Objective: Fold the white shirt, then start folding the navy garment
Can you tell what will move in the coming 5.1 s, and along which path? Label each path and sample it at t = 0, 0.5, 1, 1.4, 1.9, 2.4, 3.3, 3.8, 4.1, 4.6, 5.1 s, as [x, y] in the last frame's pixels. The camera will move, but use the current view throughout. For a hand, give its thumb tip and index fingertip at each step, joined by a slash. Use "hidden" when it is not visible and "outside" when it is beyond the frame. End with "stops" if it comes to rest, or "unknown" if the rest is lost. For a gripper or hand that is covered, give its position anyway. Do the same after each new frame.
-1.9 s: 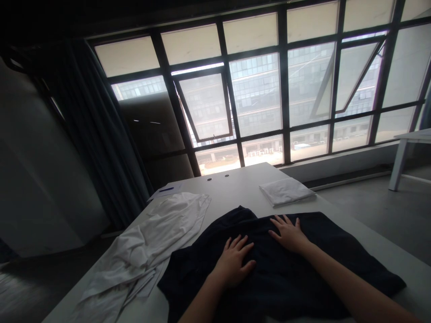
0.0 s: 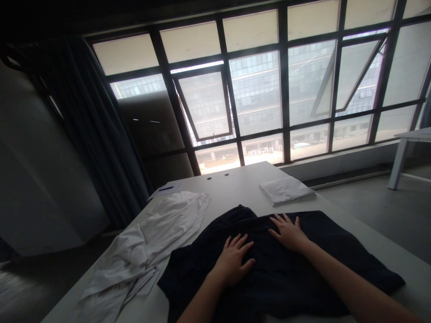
navy garment: [271, 263] [271, 263] [271, 263] [271, 263] [271, 263] [271, 263] [267, 264] [266, 263] [265, 263] [259, 261] [259, 259]

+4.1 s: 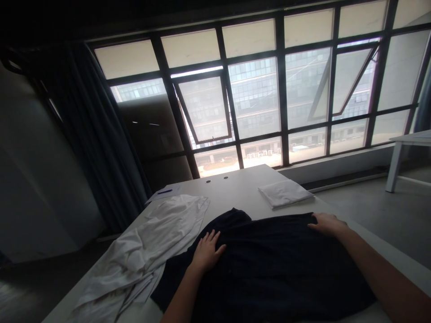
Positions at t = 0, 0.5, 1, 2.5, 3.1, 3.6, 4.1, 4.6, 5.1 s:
navy garment: [264, 267] [258, 266] stops
left hand: [224, 245]/[218, 232] [217, 243]/[212, 232] [227, 249]/[218, 234] [201, 236]/[205, 234] [209, 234]/[205, 231] [205, 239]/[210, 237] [216, 234]/[214, 233] [207, 235]/[209, 233] [212, 243]/[215, 239]

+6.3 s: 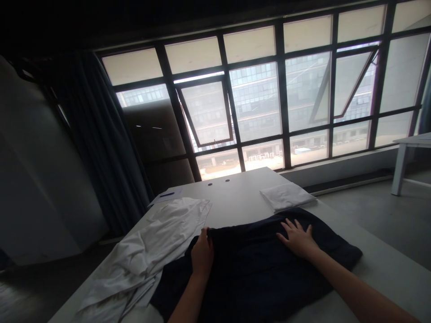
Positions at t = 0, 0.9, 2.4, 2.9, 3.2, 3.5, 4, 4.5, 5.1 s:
left hand: [208, 235]/[208, 230] [220, 245]/[222, 241] [223, 248]/[225, 247] stops

